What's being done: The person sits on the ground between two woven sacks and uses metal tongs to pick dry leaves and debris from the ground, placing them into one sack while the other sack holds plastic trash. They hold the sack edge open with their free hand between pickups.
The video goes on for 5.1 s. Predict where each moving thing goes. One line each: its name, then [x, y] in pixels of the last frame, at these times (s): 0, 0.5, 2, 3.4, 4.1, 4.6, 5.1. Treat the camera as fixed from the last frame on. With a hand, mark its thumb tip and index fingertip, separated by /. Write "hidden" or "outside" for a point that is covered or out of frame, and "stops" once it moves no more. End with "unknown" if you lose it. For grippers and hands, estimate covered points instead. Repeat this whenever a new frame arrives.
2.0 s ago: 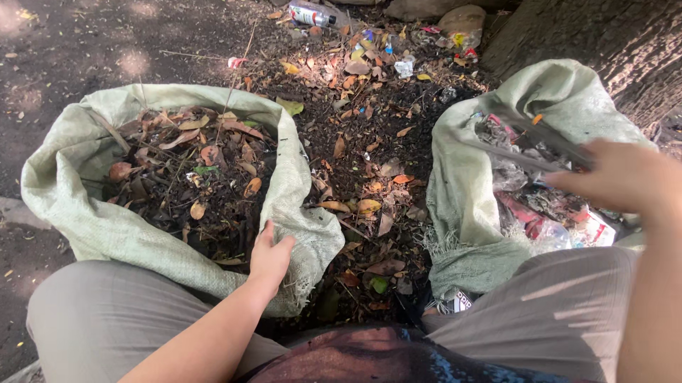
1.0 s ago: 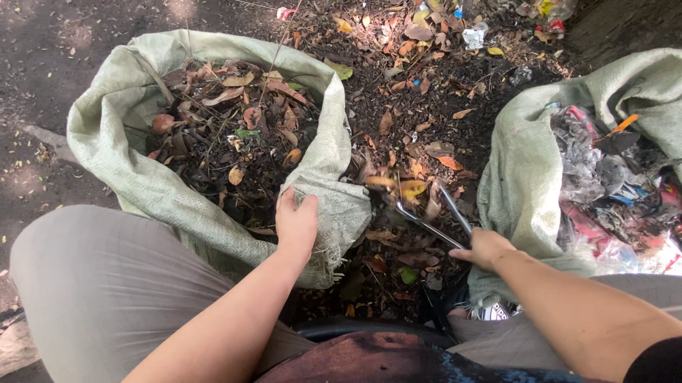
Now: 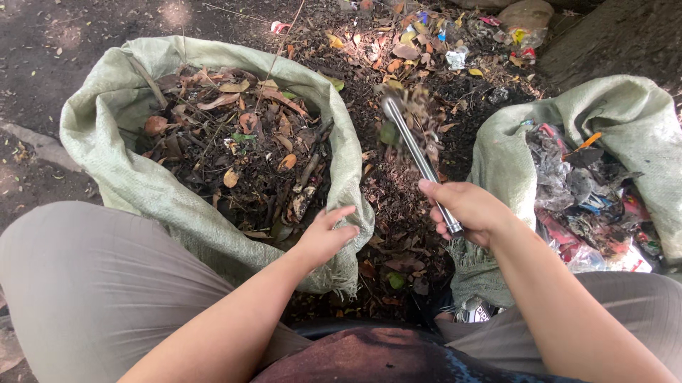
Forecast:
metal tongs: [418, 157] [309, 141] [495, 166] [416, 202] [407, 193] [375, 128] [383, 166]
clump of dry leaves and twigs: [410, 115] [270, 123] hidden hidden hidden hidden hidden
clump of dry leaves and twigs: hidden hidden hidden [385, 182] [380, 163] [333, 90] [284, 187]
left hand: [355, 232]/[351, 206] [356, 228]/[342, 191] [328, 213]/[300, 184] [319, 207]/[287, 184] [319, 207]/[290, 184] [358, 228]/[350, 192] [359, 230]/[352, 193]
right hand: [421, 183]/[432, 204] [326, 180]/[348, 173] [488, 191]/[528, 183] [439, 230]/[441, 217] [420, 223]/[421, 216] [410, 176]/[408, 153] [405, 197]/[413, 174]

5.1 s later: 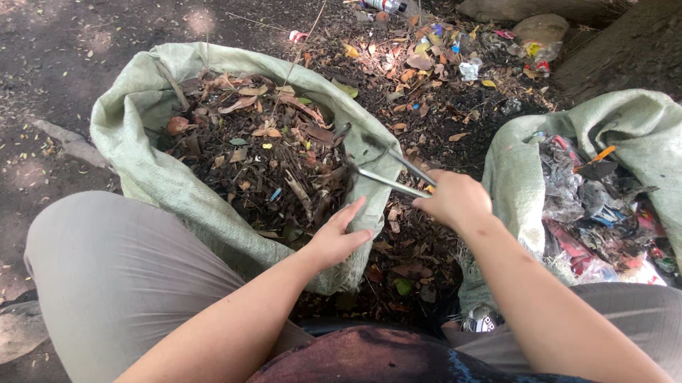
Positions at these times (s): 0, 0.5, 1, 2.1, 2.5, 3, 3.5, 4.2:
metal tongs: [394, 172] [445, 227] [434, 225] [398, 130] [422, 210] [424, 186] [424, 192] [361, 160]
left hand: [369, 235]/[363, 198] [377, 253]/[380, 215] [359, 228]/[338, 195] [352, 226]/[330, 196] [331, 219]/[308, 191] [333, 227]/[310, 196] [341, 229]/[325, 198] [380, 254]/[381, 213]
right hand: [415, 203]/[424, 181] [465, 266]/[487, 235] [432, 245]/[437, 247] [408, 170]/[437, 155] [416, 236]/[456, 213] [427, 210]/[439, 207] [426, 200]/[422, 216] [374, 194]/[412, 172]

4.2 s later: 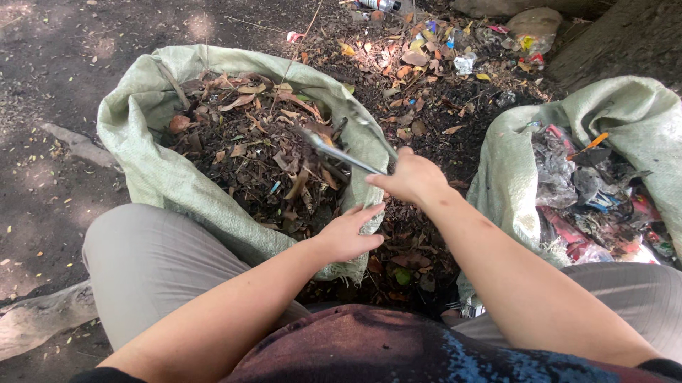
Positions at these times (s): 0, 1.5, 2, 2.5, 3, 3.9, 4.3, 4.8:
metal tongs: [357, 151] [503, 223] [443, 186] [434, 150] [427, 172] [475, 121] [433, 145] [483, 109]
woven sack of dry leaves: [240, 160] [247, 154] [235, 159] [241, 160] [243, 159] [248, 166] [246, 152] [239, 134]
left hand: [378, 242]/[379, 203] [370, 240]/[374, 218] [322, 217]/[292, 202] [314, 223]/[297, 210] [302, 203]/[299, 206] [306, 228]/[319, 209] [313, 208]/[309, 214] [341, 204]/[341, 205]
right hand: [371, 183]/[408, 162] [517, 241]/[537, 250] [463, 210]/[482, 203] [440, 166]/[478, 186] [428, 187]/[454, 196] [465, 155]/[489, 159] [438, 171]/[464, 177] [480, 129]/[516, 122]

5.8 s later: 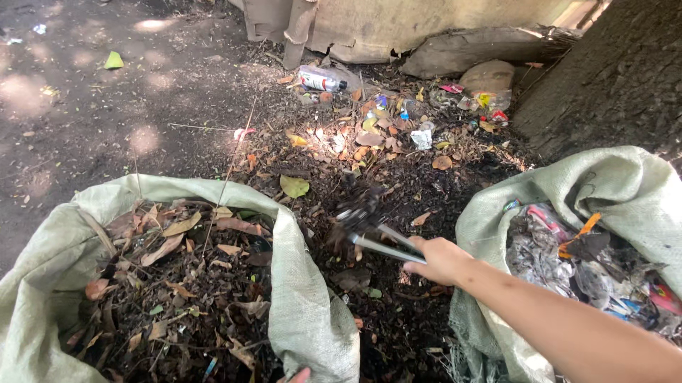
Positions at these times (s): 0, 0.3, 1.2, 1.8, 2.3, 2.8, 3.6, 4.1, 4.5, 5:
metal tongs: [386, 242] [446, 171] [369, 236] [419, 163] [398, 224] [394, 155] [382, 174] [430, 226] [361, 184] [314, 185]
woven sack of dry leaves: [176, 287] [173, 298] [172, 299] [173, 305] [172, 299] [181, 309] [175, 307] [171, 302] [176, 305] [187, 309]
purple and white snack bag: hidden hidden hidden hidden hidden hidden hidden [347, 223] [338, 182] [325, 168]
small white and orange wrapper: [422, 138] [422, 138] [422, 138] [422, 138] [422, 138] [422, 138] [350, 143] [381, 198] [407, 247] [407, 247]
left hand: [334, 350]/[334, 340] [327, 362]/[326, 351] [320, 379]/[316, 363] outside/[311, 369] outside/[315, 361] outside/[309, 373] [320, 381]/[309, 369] outside/[303, 363] outside/[303, 371] outside/[299, 371]
right hand: [405, 268]/[409, 240] [436, 191]/[475, 188] [409, 252]/[392, 217] [421, 180]/[431, 153] [419, 240]/[420, 217] [392, 175]/[426, 148] [392, 188]/[393, 174] [468, 230]/[453, 216] [378, 192]/[399, 182] [319, 198]/[348, 199]

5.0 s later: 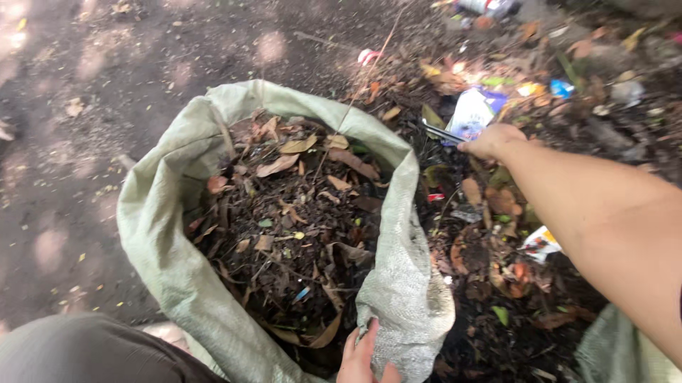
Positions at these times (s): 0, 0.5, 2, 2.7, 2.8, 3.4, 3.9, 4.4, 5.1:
metal tongs: [445, 134] [537, 197] [496, 184] [513, 133] [492, 124] [456, 121] [485, 171] [623, 262] outside
woven sack of dry leaves: [286, 229] [271, 235] [272, 234] [264, 238] [264, 236] [271, 229] [265, 233] [256, 257] [239, 304]
purple and white snack bag: [474, 115] [554, 168] [597, 303] [597, 303] [597, 303] [597, 303] [597, 303] [597, 303] outside
left hand: [392, 359]/[375, 323] [397, 347]/[364, 300] [387, 331]/[383, 324] [355, 337]/[342, 290] [351, 342]/[339, 290] [340, 355]/[339, 309] [361, 337]/[350, 291] [374, 334]/[360, 288] outside/[423, 327]
right hand: [448, 151]/[483, 161] [574, 218]/[599, 218] [523, 208]/[538, 185] [542, 164]/[583, 132] [494, 158]/[538, 129] [452, 140]/[477, 156] [515, 189]/[542, 198] outside outside

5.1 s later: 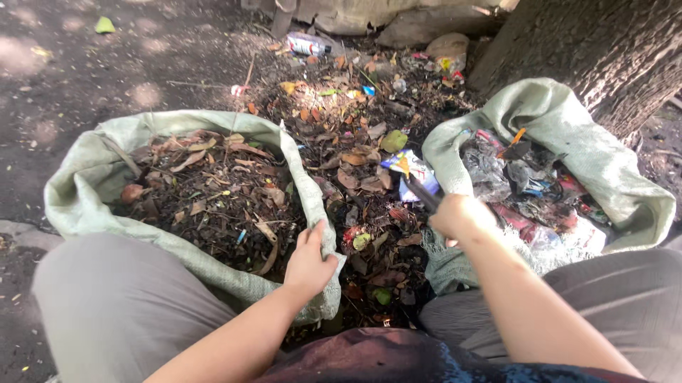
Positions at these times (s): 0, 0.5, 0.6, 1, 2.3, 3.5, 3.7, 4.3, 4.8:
metal tongs: [422, 194] [572, 175] [601, 172] [637, 206] [672, 213] [449, 199] [441, 213] [503, 193] [563, 191]
woven sack of dry leaves: [194, 207] [201, 207] [209, 204] [255, 192] [255, 192] [192, 212] [195, 211] stops
woven sack of plastic trash: [543, 186] [543, 186] [543, 186] [559, 198] [564, 195] [540, 184] stops
purple and white snack bag: [413, 176] [553, 157] [578, 166] stops
left hand: [331, 257]/[320, 220] [325, 256]/[319, 228] [335, 244]/[326, 218] [455, 209]/[449, 207] [469, 207]/[459, 194] [311, 260]/[315, 252] [309, 255]/[311, 250] [313, 261]/[317, 257] [314, 261]/[318, 256]
right hand: [437, 219]/[446, 225] [573, 204]/[623, 229] [605, 205]/[641, 231] [637, 232]/[681, 252] outside [465, 221]/[486, 242] [459, 232]/[476, 247] [518, 216]/[506, 218] [563, 195]/[543, 209]

